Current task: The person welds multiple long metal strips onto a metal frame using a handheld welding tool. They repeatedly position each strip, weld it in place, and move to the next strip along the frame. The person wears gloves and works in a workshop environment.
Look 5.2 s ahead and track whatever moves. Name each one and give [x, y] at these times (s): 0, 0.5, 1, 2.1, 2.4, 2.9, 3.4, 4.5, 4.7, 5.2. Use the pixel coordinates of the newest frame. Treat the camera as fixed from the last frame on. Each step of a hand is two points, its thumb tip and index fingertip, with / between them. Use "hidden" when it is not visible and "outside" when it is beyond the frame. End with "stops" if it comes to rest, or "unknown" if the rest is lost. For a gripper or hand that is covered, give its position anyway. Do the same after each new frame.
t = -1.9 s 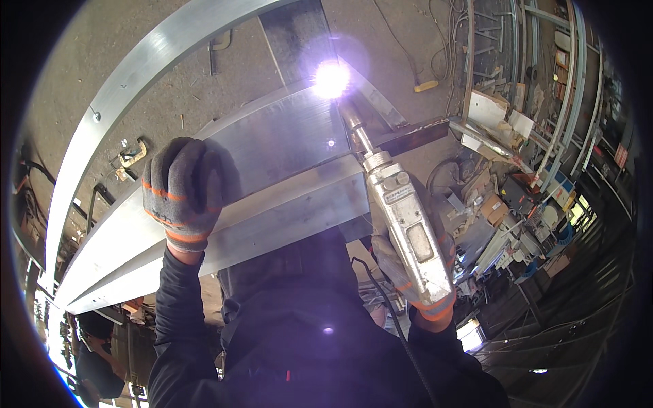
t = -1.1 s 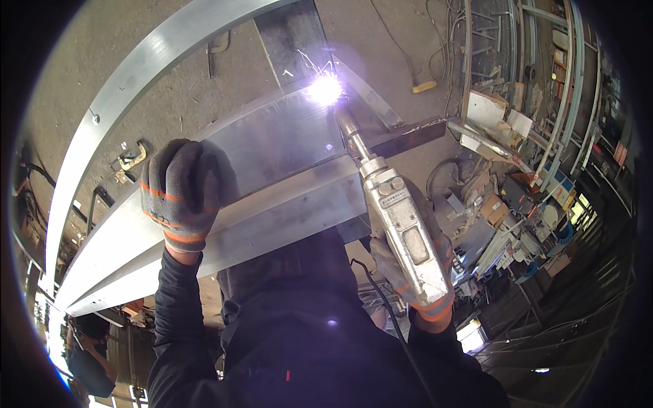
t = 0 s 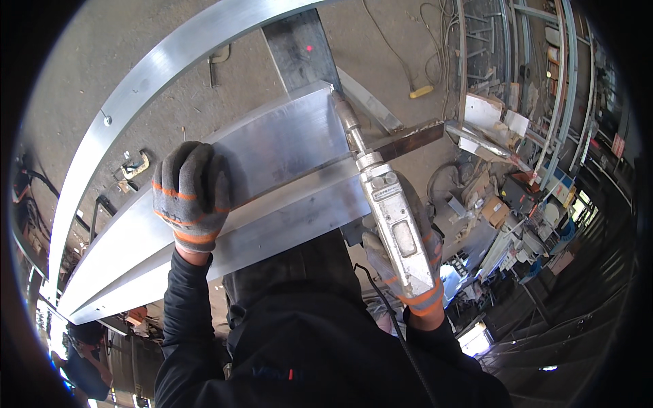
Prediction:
handheld welding gun: [391, 212] [391, 211] [387, 207] [388, 213] [381, 207] [378, 304] [350, 350] [214, 348] [215, 345] [241, 370]
curved aluminium beam: [227, 173] [228, 174] [226, 175] [226, 173] [138, 226] [93, 260] stops
left hand: [216, 166]/[208, 147] [213, 164]/[206, 148] [213, 165]/[207, 148] [213, 169]/[202, 149] [224, 161]/[212, 145] [300, 249]/[278, 222] [373, 320]/[371, 302] [249, 358]/[240, 347] [201, 370]/[204, 357] [204, 380]/[214, 375]
right hand: [377, 252]/[377, 215] [369, 254]/[379, 214] [379, 244]/[387, 182] [419, 244]/[377, 228] [383, 244]/[373, 207] [364, 317]/[377, 308] [338, 345]/[338, 347] [266, 350]/[255, 342] [274, 346]/[264, 338] [266, 361]/[253, 357]

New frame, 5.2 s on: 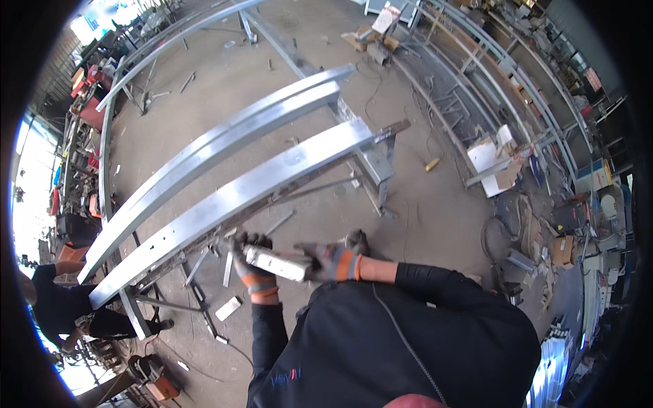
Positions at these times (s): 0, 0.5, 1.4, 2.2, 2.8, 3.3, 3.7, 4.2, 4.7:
handheld welding gun: [276, 263] [382, 183] [418, 149] [399, 130] [415, 149] [417, 150] [420, 150] [409, 141] [398, 131]
curved aluminium beam: [204, 163] [204, 163] [204, 163] [204, 163] [204, 163] [238, 147] [254, 154] [257, 164] [260, 166]
curved aluminium beam: [233, 199] [233, 199] [229, 197] [237, 203] [271, 167] stops
left hand: [231, 237]/[246, 234] [328, 176]/[308, 163] [305, 152]/[304, 132] [329, 167]/[321, 145] [331, 132]/[315, 113] [304, 108]/[297, 91] stops
right hand: [309, 277]/[296, 246] [386, 194]/[385, 176] [415, 160]/[416, 151] [403, 162]/[401, 156] [412, 159]/[412, 147] [407, 162]/[410, 155] [399, 160]/[404, 155] [384, 152]/[390, 149] [375, 142]/[379, 139]

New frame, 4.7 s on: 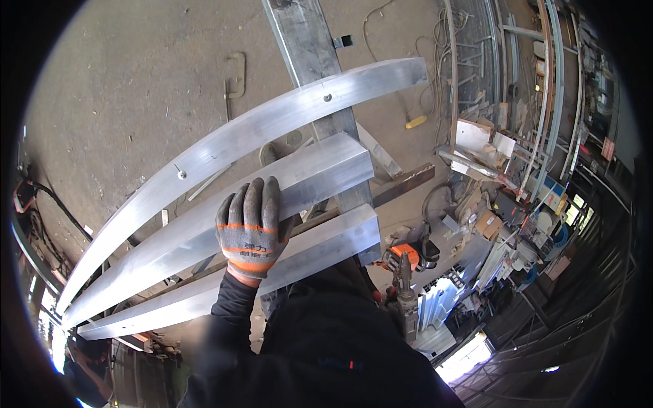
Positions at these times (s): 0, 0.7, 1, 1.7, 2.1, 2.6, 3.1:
handheld welding gun: [407, 304] [412, 268] [418, 257] [429, 259] [436, 273] [432, 285] [446, 277]
curved aluminium beam: [199, 226] [167, 219] [140, 204] [122, 187] [130, 167] [128, 167] [140, 171]
left hand: [287, 212]/[272, 177] [299, 204]/[280, 170] [302, 189]/[276, 171] [265, 149]/[247, 145] [234, 147]/[217, 138] [247, 151]/[224, 142] [253, 157]/[233, 153]
right hand: [376, 280]/[383, 270] [385, 264]/[391, 254] [392, 257]/[397, 248] [404, 254]/[409, 246] [408, 286]/[414, 278] [413, 296]/[421, 281] [427, 288]/[436, 279]

